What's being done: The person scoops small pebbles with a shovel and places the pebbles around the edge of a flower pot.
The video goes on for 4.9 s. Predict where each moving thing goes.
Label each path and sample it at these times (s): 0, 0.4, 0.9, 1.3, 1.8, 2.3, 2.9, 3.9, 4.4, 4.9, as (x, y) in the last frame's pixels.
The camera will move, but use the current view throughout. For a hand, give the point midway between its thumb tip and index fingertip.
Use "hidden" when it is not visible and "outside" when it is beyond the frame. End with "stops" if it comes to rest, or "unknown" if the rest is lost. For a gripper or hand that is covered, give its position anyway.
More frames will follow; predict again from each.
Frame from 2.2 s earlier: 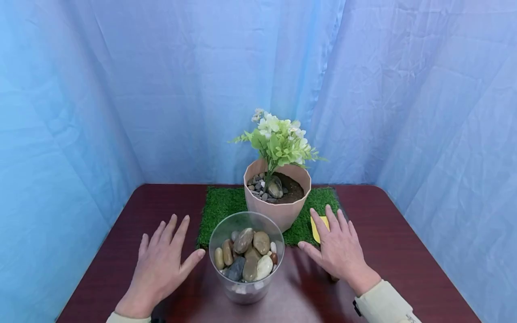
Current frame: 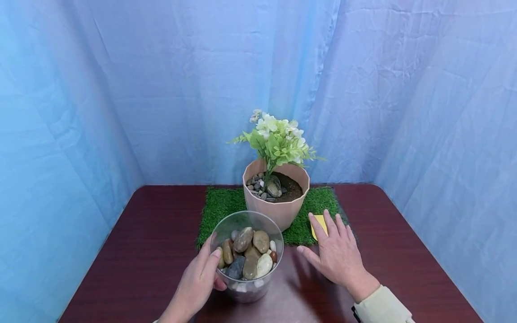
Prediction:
clear plastic container of pebbles: (246, 256) (246, 256) (255, 255) (262, 255) (268, 254) (272, 254) stops
glossy gray-brown oval pebble: (243, 240) (243, 240) (250, 239) (256, 239) (261, 239) (265, 238) stops
smooth tan-brown pebble: (261, 241) (261, 241) (267, 240) (273, 239) (278, 238) (281, 237) stops
left hand: (219, 237) (220, 238) (229, 239) (237, 240) (242, 240) (248, 241) (250, 243) (245, 240) stops

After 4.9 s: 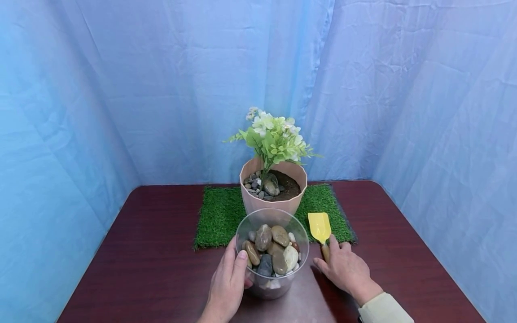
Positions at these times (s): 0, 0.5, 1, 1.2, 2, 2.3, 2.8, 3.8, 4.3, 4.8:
small yellow shovel with wooden handle: (320, 227) (320, 227) (320, 228) (320, 228) (319, 228) (321, 221) (322, 208) (295, 233) (294, 241) (290, 243)
right hand: (325, 247) (326, 250) (327, 255) (328, 256) (334, 249) (336, 242) (340, 231) (323, 252) (322, 254) (317, 252)

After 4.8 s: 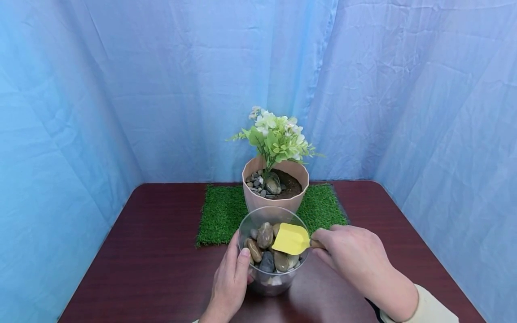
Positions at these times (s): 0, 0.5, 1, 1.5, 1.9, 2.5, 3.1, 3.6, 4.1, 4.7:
small yellow shovel with wooden handle: (292, 240) (288, 238) (284, 239) (280, 238) (279, 237) (277, 237) (276, 237) (272, 237) (268, 238) (267, 236)
glossy gray-brown oval pebble: (265, 235) (265, 235) (264, 235) (262, 233) (261, 232) (259, 231) (259, 230) (259, 231) (256, 231) (255, 228)
right hand: (319, 249) (314, 247) (310, 245) (307, 244) (304, 244) (301, 244) (298, 245) (291, 246) (287, 245) (286, 244)

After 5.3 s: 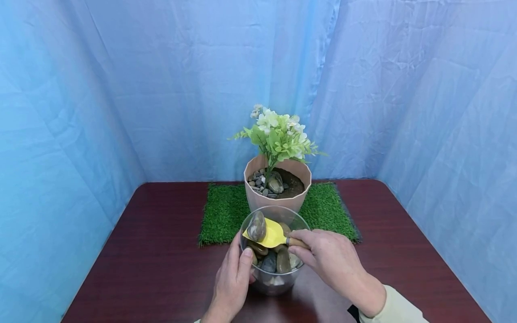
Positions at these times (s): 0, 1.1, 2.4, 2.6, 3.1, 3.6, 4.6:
small yellow shovel with wooden handle: (270, 234) (288, 199) (292, 182) (291, 180) (290, 179) (287, 178) (283, 175)
glossy gray-brown oval pebble: (257, 226) (277, 190) (282, 174) (280, 172) (280, 171) (278, 170) hidden
right hand: (290, 242) (308, 210) (305, 190) (303, 188) (304, 188) (303, 186) (301, 183)

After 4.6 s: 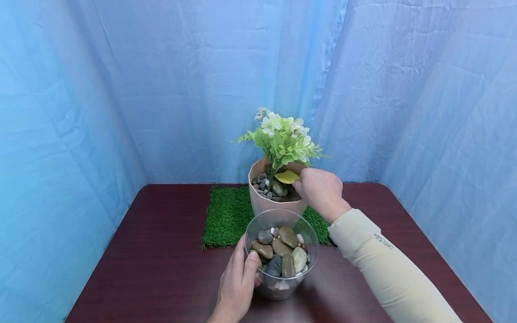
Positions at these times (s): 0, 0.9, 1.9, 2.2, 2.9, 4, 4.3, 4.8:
small yellow shovel with wooden handle: (288, 178) (291, 177) (303, 183) (304, 187) (300, 209) (295, 243) (294, 248) (293, 250)
right hand: (305, 186) (298, 173) (322, 200) (324, 206) (326, 226) (316, 252) (315, 257) (317, 258)

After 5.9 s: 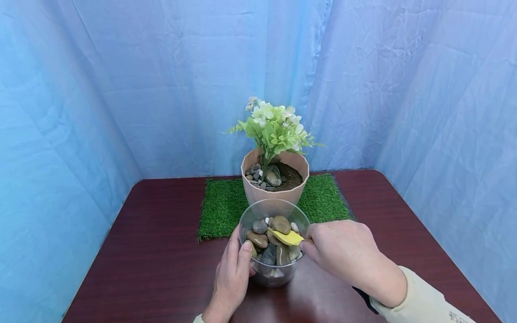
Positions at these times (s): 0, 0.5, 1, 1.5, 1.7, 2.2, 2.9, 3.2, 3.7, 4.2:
small yellow shovel with wooden handle: (288, 238) (288, 236) (288, 233) (287, 232) (287, 231) (286, 230) (282, 227) (280, 224) (280, 218) (282, 210)
smooth tan-brown pebble: (280, 224) (280, 224) (278, 223) (277, 222) (277, 222) (277, 222) (271, 218) (269, 215) (266, 210) (268, 202)
right hand: (314, 246) (315, 247) (313, 244) (308, 242) (307, 241) (308, 240) (302, 239) (300, 235) (301, 231) (304, 224)

